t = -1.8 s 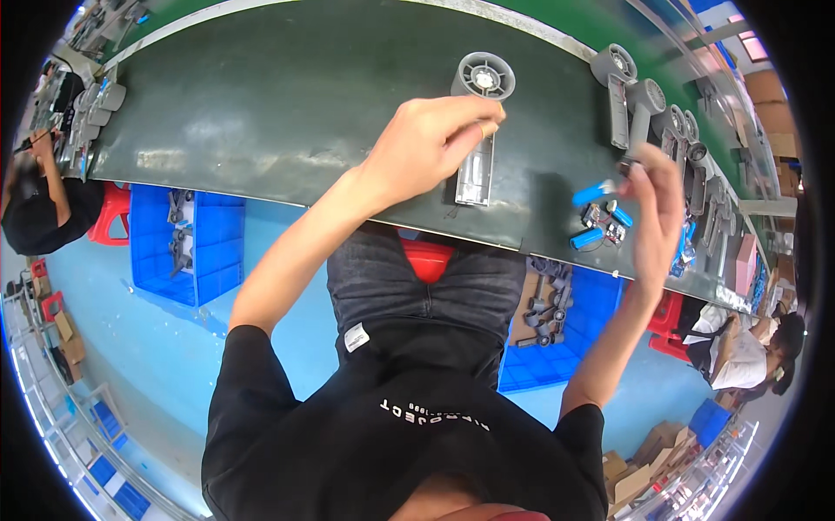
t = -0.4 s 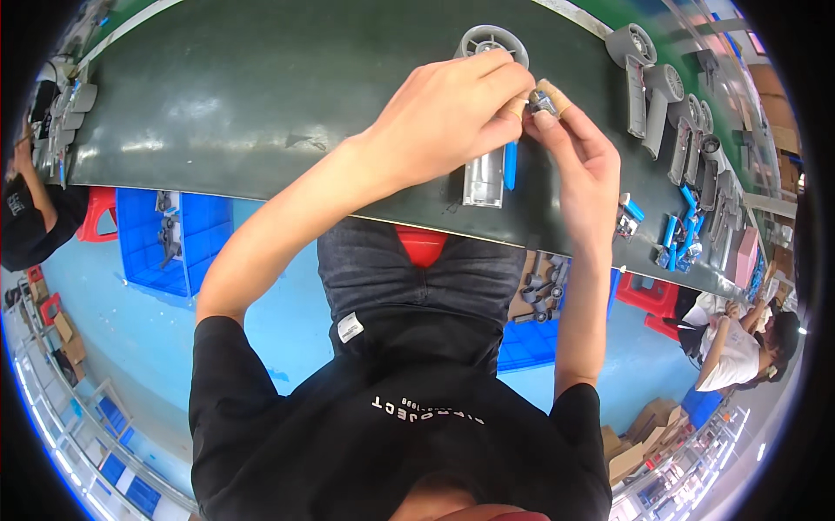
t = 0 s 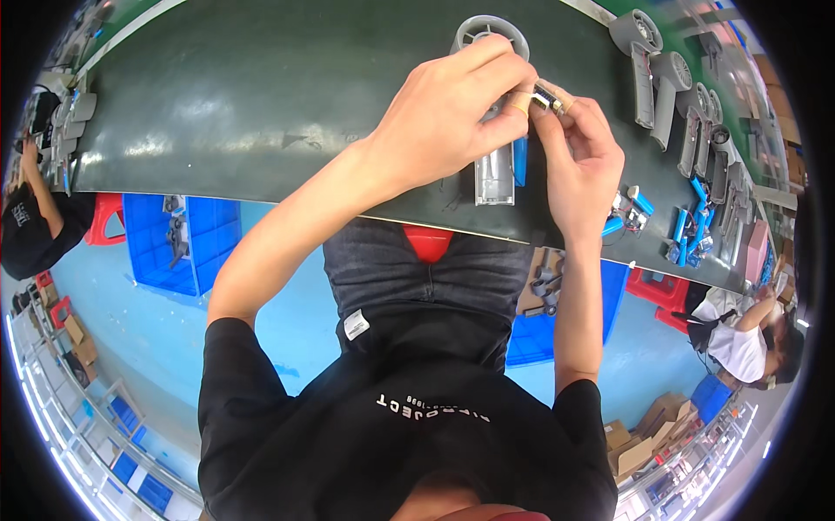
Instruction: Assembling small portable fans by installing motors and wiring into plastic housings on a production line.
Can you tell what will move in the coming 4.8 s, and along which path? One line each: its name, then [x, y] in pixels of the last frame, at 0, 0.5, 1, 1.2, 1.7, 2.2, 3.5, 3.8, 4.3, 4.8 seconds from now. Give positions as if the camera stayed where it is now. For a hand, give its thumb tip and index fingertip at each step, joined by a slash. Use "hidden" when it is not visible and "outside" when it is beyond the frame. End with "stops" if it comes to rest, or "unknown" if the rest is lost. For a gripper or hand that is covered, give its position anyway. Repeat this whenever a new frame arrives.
gray fan housing: [493, 111] [492, 114] [494, 115] [495, 117] [497, 114] outside hidden hidden hidden hidden
gray fan housing: [639, 63] [639, 63] [639, 63] [639, 63] [639, 63] [639, 63] [486, 102] [479, 104] [475, 88] [475, 88]
blue battery with wired circuit board: [527, 133] [524, 144] [525, 145] [525, 147] [528, 142] [438, 16] hidden hidden hidden hidden
blue battery with wired circuit board: [639, 206] [639, 206] [639, 206] [639, 206] [639, 206] [639, 206] [622, 196] [580, 116] [614, 165] [629, 188]
blue battery with wired circuit board: [614, 221] [614, 221] [614, 221] [614, 221] [614, 221] [614, 221] [614, 221] [525, 109] hidden hidden
left hand: [508, 108]/[520, 88] [517, 103]/[524, 88] [525, 84]/[536, 90] [525, 87]/[538, 93] [516, 102]/[525, 73] outside [522, 89]/[518, 22] [509, 83]/[507, 3] [549, 150]/[558, 128] [589, 175]/[586, 155]
right hand: [534, 113]/[539, 84] [522, 112]/[528, 79] [522, 110]/[529, 77] [521, 111]/[529, 80] [529, 116]/[535, 81] [672, 190]/[674, 175] [631, 157]/[626, 133] [612, 112]/[612, 78] [662, 148]/[663, 115] [659, 163]/[656, 144]

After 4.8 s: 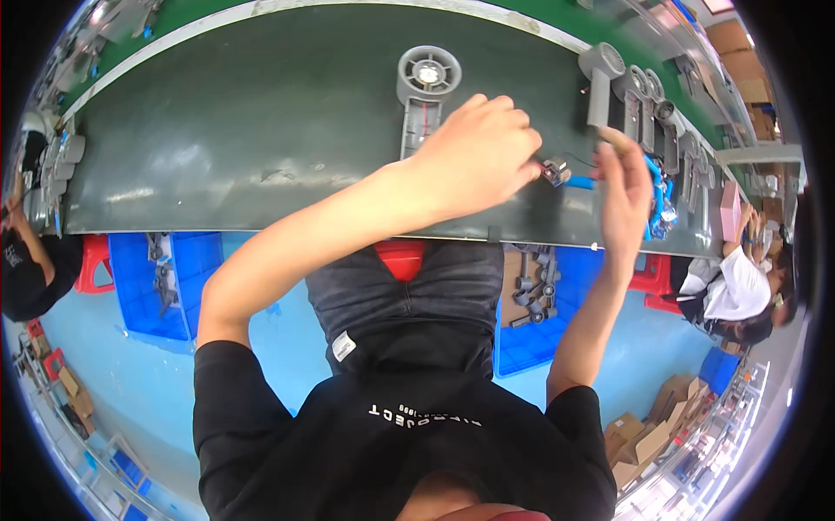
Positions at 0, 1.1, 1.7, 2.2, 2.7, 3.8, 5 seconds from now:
gray fan housing: [423, 112] [439, 132] [436, 132] [445, 133] [443, 143] [444, 143] [445, 127]
blue battery with wired circuit board: [577, 177] [505, 184] [472, 148] [475, 147] [469, 154] [465, 160] [465, 146]
left hand: [532, 170]/[527, 154] [449, 127]/[461, 108] [450, 121]/[457, 104] [458, 122]/[470, 107] [461, 106]/[471, 111] [466, 115]/[476, 112] [440, 92]/[449, 41]
right hand: [600, 148]/[595, 132] [477, 102]/[473, 122] [470, 127]/[474, 91] [474, 130]/[477, 102] [469, 127]/[475, 106] [469, 126]/[477, 114] [468, 126]/[477, 101]

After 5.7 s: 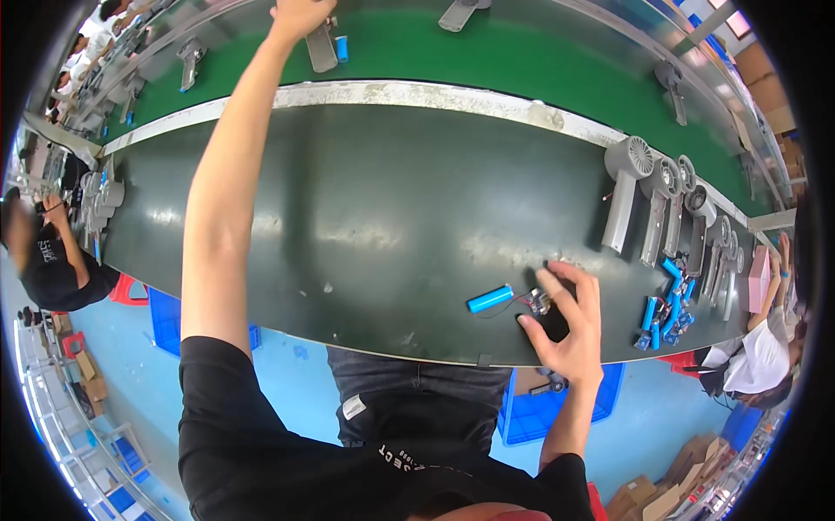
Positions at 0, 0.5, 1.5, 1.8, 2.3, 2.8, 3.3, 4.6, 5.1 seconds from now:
gray fan housing: [318, 34] [206, 60] stops
gray fan housing: [461, 10] [468, 33] [422, 254] [433, 253] [436, 264] [438, 269] [440, 274] [358, 53] [289, 22]
blue battery with wired circuit board: [341, 44] [318, 51] stops
blue battery with wired circuit board: [505, 300] [546, 290] [415, 335] [418, 328] [422, 331] [422, 332] [436, 326] [404, 83] [289, 105]
left hand: outside [463, 58]/[449, 47] [435, 264]/[442, 239] [451, 250]/[459, 240] [457, 250]/[461, 238] [465, 252]/[469, 246] [461, 254]/[467, 249] [356, 37]/[359, 3] outside
right hand: [526, 320]/[539, 280] [573, 296]/[588, 273] [454, 258]/[456, 247] [475, 254]/[472, 230] [480, 250]/[490, 218] [474, 253]/[477, 232] [470, 255]/[475, 233] [653, 262]/[662, 245] [681, 281]/[698, 273]

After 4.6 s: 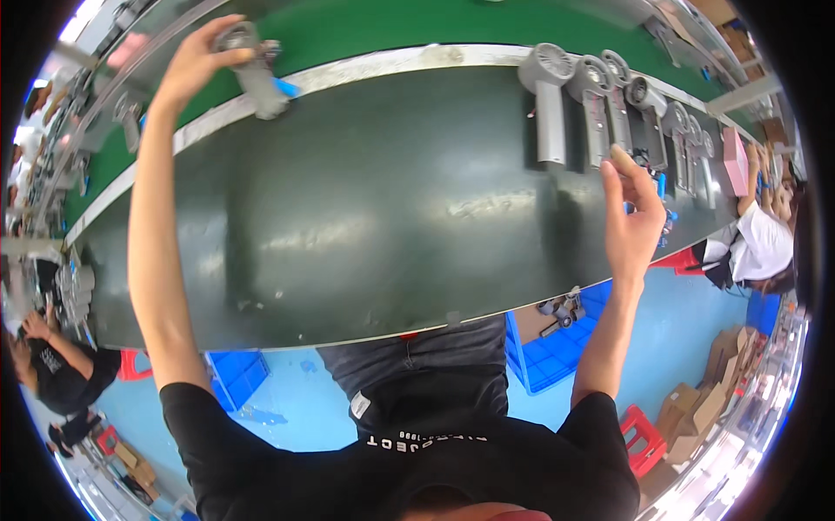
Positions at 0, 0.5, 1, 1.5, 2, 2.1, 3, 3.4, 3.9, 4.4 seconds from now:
gray fan housing: [253, 68] [188, 63] [188, 63] [188, 63] [188, 63] [188, 63] [188, 63] [188, 63] hidden hidden
gray fan housing: hidden outside outside [355, 93] [344, 230] [344, 230] [352, 230] [352, 233] stops
blue battery with wired circuit board: [282, 81] [176, 147] [91, 238] [91, 238] [91, 238] [91, 238] [91, 238] [91, 238] hidden hidden
bunch of blue batteries with circuit boards: [663, 208] [663, 208] [606, 224] [541, 249] [444, 271] stops
blue battery with wired circuit board: hidden [630, 173] [588, 189] [508, 199] [438, 178] stops
left hand: [243, 55]/[239, 22] outside outside [329, 117]/[325, 113] [333, 273]/[317, 242] [318, 266]/[314, 246] [360, 238]/[363, 223] [364, 225]/[354, 209] [371, 216]/[357, 180] [370, 221]/[365, 207]
right hand: [608, 168]/[614, 147] [651, 182]/[668, 169] [610, 205]/[624, 187] [535, 215]/[554, 189] [490, 158]/[499, 135] [479, 148]/[490, 128] [491, 255]/[485, 233] [486, 253]/[490, 237] [388, 211]/[386, 192] [402, 192]/[398, 192]

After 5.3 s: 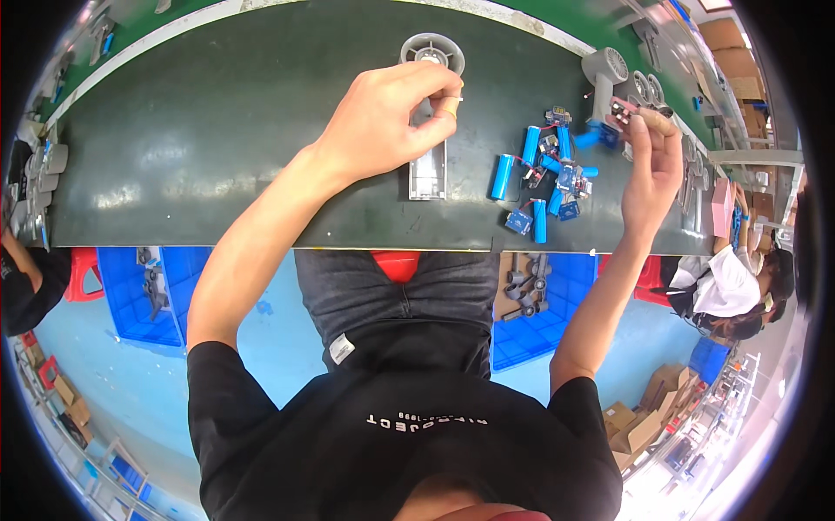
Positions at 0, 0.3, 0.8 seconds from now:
blue battery with wired circuit board: [600, 130] [594, 126] [592, 163]
right hand: [644, 120]/[639, 106] [634, 118]/[625, 108] [648, 121]/[623, 114]

